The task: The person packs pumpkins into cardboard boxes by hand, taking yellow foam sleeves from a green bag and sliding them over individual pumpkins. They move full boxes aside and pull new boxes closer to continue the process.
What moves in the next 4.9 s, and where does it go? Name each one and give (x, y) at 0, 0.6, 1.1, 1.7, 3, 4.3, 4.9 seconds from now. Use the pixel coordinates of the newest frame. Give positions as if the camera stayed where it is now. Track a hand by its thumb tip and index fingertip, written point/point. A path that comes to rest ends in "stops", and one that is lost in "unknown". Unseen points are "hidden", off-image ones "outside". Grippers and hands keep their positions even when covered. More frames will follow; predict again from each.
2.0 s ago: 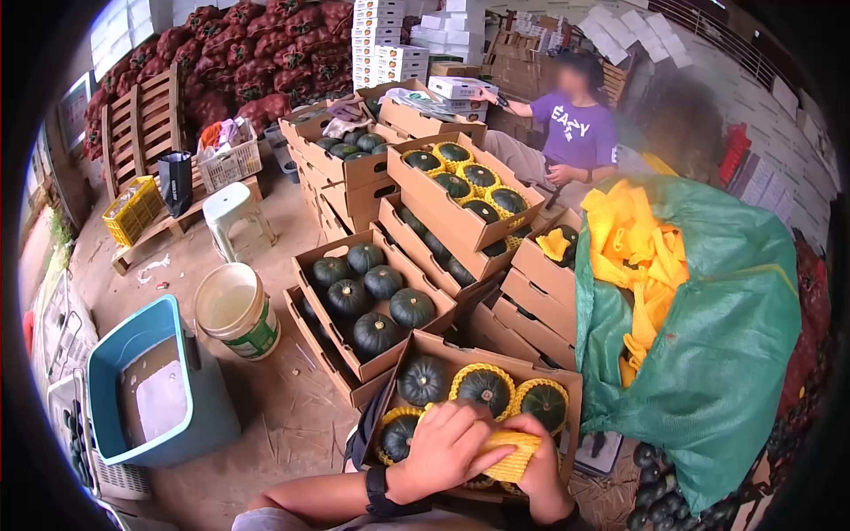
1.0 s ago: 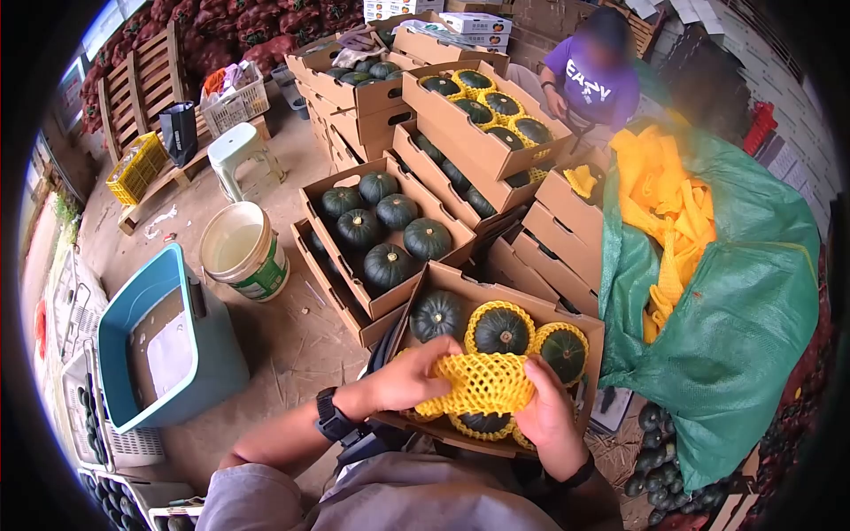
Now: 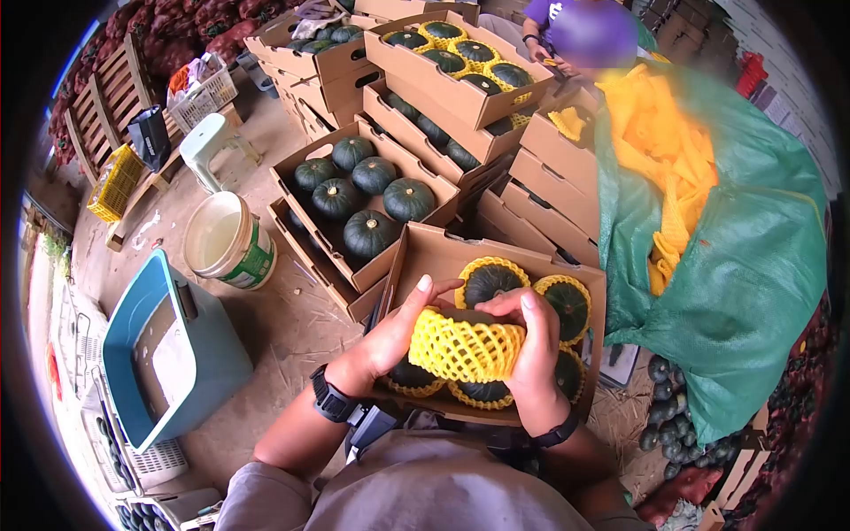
cardboard box of sleeved pumpkins: (491, 329) (491, 329) (479, 329) (484, 326) (485, 48) stops
cardboard box of green pumpkins: (364, 202) (364, 202) (364, 202) (364, 202) (364, 202) (492, 320) (487, 318)
dark green pumpkin: (465, 337) (429, 355) (423, 269) (424, 284) hidden hidden hidden
yellow foam net sleeve: (465, 348) (424, 354) (413, 268) (424, 284) hidden hidden hidden
left hand: (430, 278)/(461, 284) (366, 319)/(434, 300) (387, 311)/(371, 310) (388, 385)/(381, 327) (286, 314)/(296, 307) (412, 361)/(420, 340) (344, 353)/(345, 337)
right hand: (522, 296)/(498, 310) (461, 348)/(475, 283) (410, 297)/(435, 228) (600, 345)/(606, 317) (512, 147)/(506, 141) (545, 295)/(546, 270) (472, 254)/(471, 254)

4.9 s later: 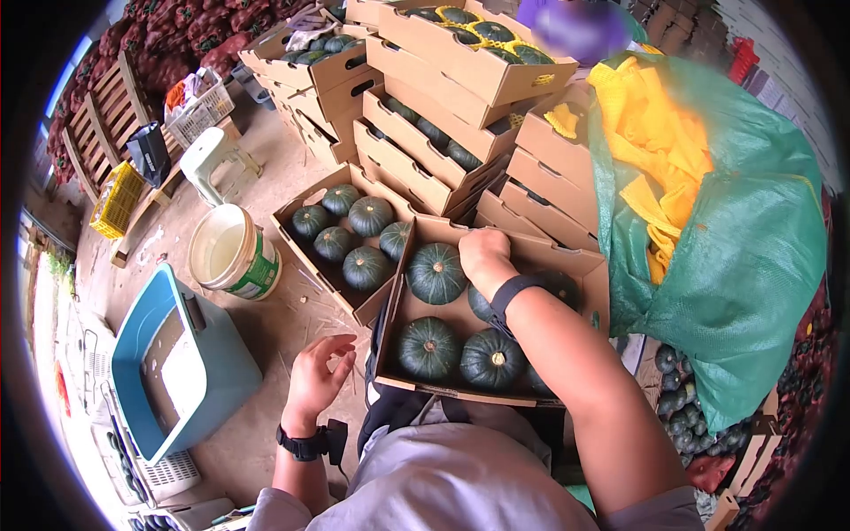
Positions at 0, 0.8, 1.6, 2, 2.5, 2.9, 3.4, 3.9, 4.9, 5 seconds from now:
dark green pumpkin: (554, 292) (554, 292) (554, 292) (554, 292) (554, 292) (554, 292) (554, 292) (554, 292) (544, 343) (536, 346)
yellow foam net sleeve: hidden hidden (645, 197) (534, 301) (537, 382) (538, 343) (443, 358) (483, 399) (555, 333) (545, 333)
yellow foam net sleeve: hidden hidden hidden (637, 332) (637, 332) (637, 332) (594, 363) (496, 385) stops
left hand: (352, 355)/(352, 339) (365, 361)/(360, 336) (449, 337)/(450, 289) (502, 331)/(511, 301) (521, 388)/(508, 348) (498, 327)/(513, 320) (399, 338)/(398, 343) (460, 369)/(458, 370) (531, 293)/(547, 289) (522, 285)/(538, 284)
right hand: (473, 253)/(472, 253) (474, 285)/(483, 277) (651, 204)/(653, 180) (523, 327)/(525, 294) (516, 383)/(515, 351) (563, 318)/(554, 300) (598, 374)/(612, 340) (503, 374)/(485, 358) (601, 317)/(582, 306) (599, 315)/(571, 307)

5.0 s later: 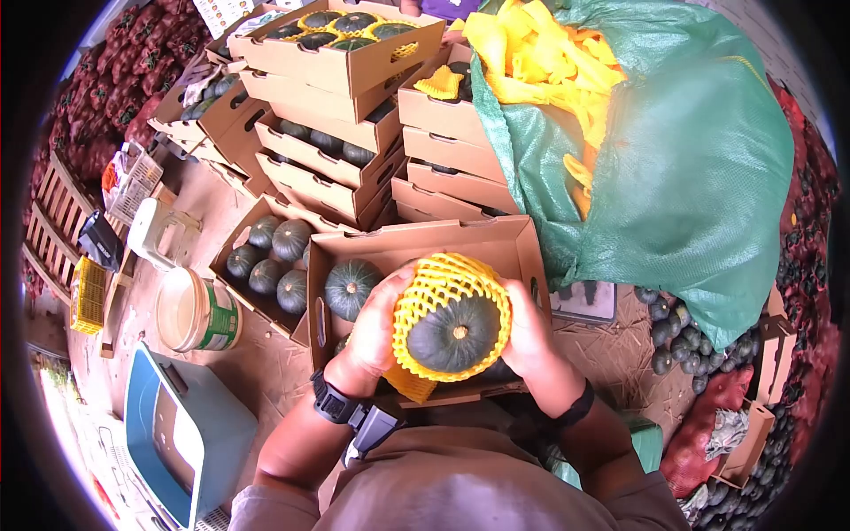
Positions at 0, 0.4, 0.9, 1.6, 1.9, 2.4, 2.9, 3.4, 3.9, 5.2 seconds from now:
dark green pumpkin: (453, 329) (440, 304) (410, 318) (490, 268) stops
dark green pumpkin: (510, 343) (510, 343) (510, 343) (510, 343) hidden hidden hidden (498, 358) (457, 349) (420, 324)
yellow foam net sleeve: (450, 316) (438, 302) (393, 319) (488, 266) stops
yellow foam net sleeve: (409, 384) (409, 384) (409, 384) (400, 314) (441, 343) (493, 334) (524, 371) (497, 354) (453, 365) (414, 325)
left hand: (405, 273)/(432, 264) (398, 278)/(387, 238) (353, 310)/(406, 290) (384, 318)/(370, 300) (444, 350)/(400, 311) (455, 323)/(477, 294) (464, 360)/(487, 342) (490, 320)/(488, 312) (413, 293)/(440, 284) (389, 325)/(380, 281)
right hand: (508, 281)/(474, 280) (469, 302)/(472, 253) (405, 362)/(432, 265) (465, 249)/(460, 222) (440, 335)/(426, 305) (554, 289)/(513, 263) (554, 323)/(540, 321) (525, 353)/(524, 317) (508, 302)/(487, 300) (455, 333)/(452, 271)

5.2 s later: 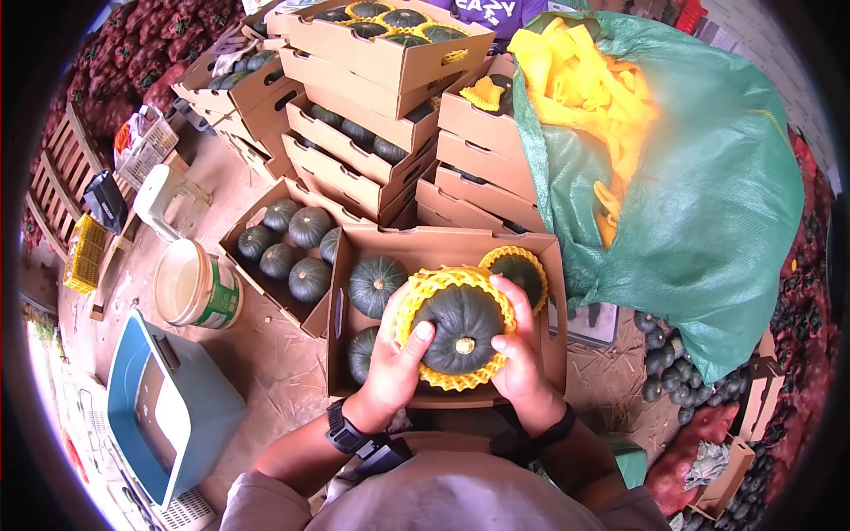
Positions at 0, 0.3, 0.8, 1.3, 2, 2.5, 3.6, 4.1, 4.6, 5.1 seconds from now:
dark green pumpkin: (458, 328) (459, 328) (504, 357) (512, 348) (504, 357) stops
dark green pumpkin: (446, 292) (446, 292) (446, 292) (446, 292) (446, 292) (446, 292) (446, 292) (398, 284) (420, 336) (397, 318)
yellow foam net sleeve: (456, 328) (453, 328) (506, 358) (506, 348) (495, 362) stops
yellow foam net sleeve: hidden hidden hidden hidden (471, 329) (468, 356) (399, 363) (326, 296) (378, 289) (379, 318)
left hand: (429, 326)/(417, 281) (447, 386)/(406, 274) (455, 373)/(464, 315) (436, 381)/(441, 324) (450, 360)/(443, 302) (489, 386)/(464, 342) (262, 365)/(398, 329) (412, 340)/(358, 273) (398, 371)/(373, 284) (398, 330)/(356, 272)
right hand: (493, 339)/(492, 280) (491, 325)/(495, 275) (518, 401)/(517, 304) (498, 378)/(492, 329) (510, 322)/(509, 294) (482, 350)/(483, 334) (415, 353)/(403, 343) (415, 290)/(425, 242) (450, 284)/(461, 271) (429, 285)/(417, 257)

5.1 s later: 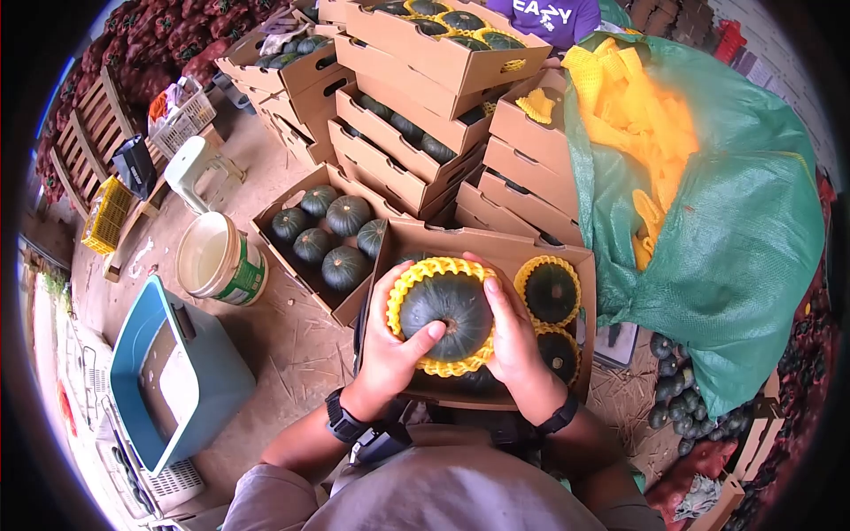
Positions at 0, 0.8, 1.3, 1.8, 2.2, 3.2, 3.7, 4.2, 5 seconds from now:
dark green pumpkin: (445, 316) (483, 280) stops
dark green pumpkin: (471, 380) (471, 380) (471, 380) (471, 380) hidden hidden (477, 357) (478, 368) (472, 338)
yellow foam net sleeve: (442, 313) (479, 280) (488, 277) stops
yellow foam net sleeve: hidden (646, 225) (650, 228) (513, 325) (511, 349) (515, 329) (488, 380) (484, 358) (472, 341)
left hand: (447, 327)/(408, 265) (437, 303)/(447, 298) (459, 289)/(457, 267) (494, 344)/(497, 313) (493, 354)/(500, 345) (470, 372)/(468, 329) (454, 346)/(461, 322) (457, 325)/(477, 314) (427, 311)/(451, 298)
right hand: (482, 286)/(470, 258) (478, 309)/(468, 260) (652, 222)/(657, 202) (523, 304)/(523, 292) (552, 306)/(524, 297) (578, 331)/(533, 293) (516, 393)/(525, 347) (525, 338)/(513, 324) (506, 339)/(501, 294)

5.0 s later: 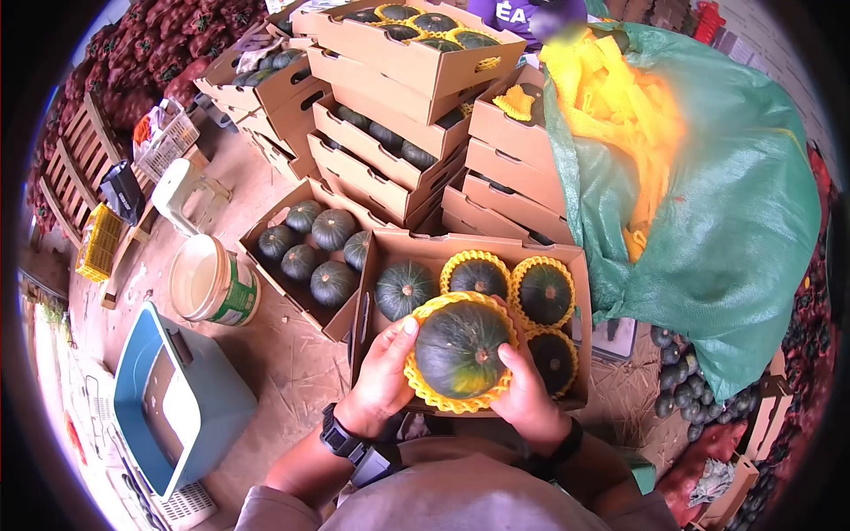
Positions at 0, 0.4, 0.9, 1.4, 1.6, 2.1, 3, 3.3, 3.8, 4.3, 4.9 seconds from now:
dark green pumpkin: (461, 349) (455, 343) (456, 344) (440, 365) (456, 362) (464, 364) (474, 371) stops
yellow foam net sleeve: (460, 353) (448, 343) (451, 341) (434, 363) (444, 359) (465, 363) (477, 376) stops
yellow foam net sleeve: hidden hidden hidden hidden hidden hidden (672, 179) (670, 153) (432, 377) (494, 323) (445, 347)
yellow foam net sleeve: hidden hidden hidden hidden hidden hidden (663, 199) (675, 197) (532, 330) (526, 320) (518, 306)
left hand: (412, 325)/(437, 309) (415, 321)/(433, 302) (414, 325)/(430, 304) (376, 346)/(436, 322) (428, 353)/(437, 315) (430, 395)/(430, 345) (435, 397)/(438, 349) (441, 389)/(438, 335) (426, 368)/(429, 355) (488, 392)/(460, 330) (421, 385)/(416, 350)
right hand: (494, 349)/(488, 302) (449, 377)/(479, 288) (476, 346)/(488, 290) (461, 369)/(483, 286) (449, 411)/(464, 315) (462, 390)/(447, 337) (670, 190)/(679, 187) (698, 160)/(699, 159) (543, 308)/(541, 283) (487, 344)/(509, 326) (526, 328)/(476, 307)

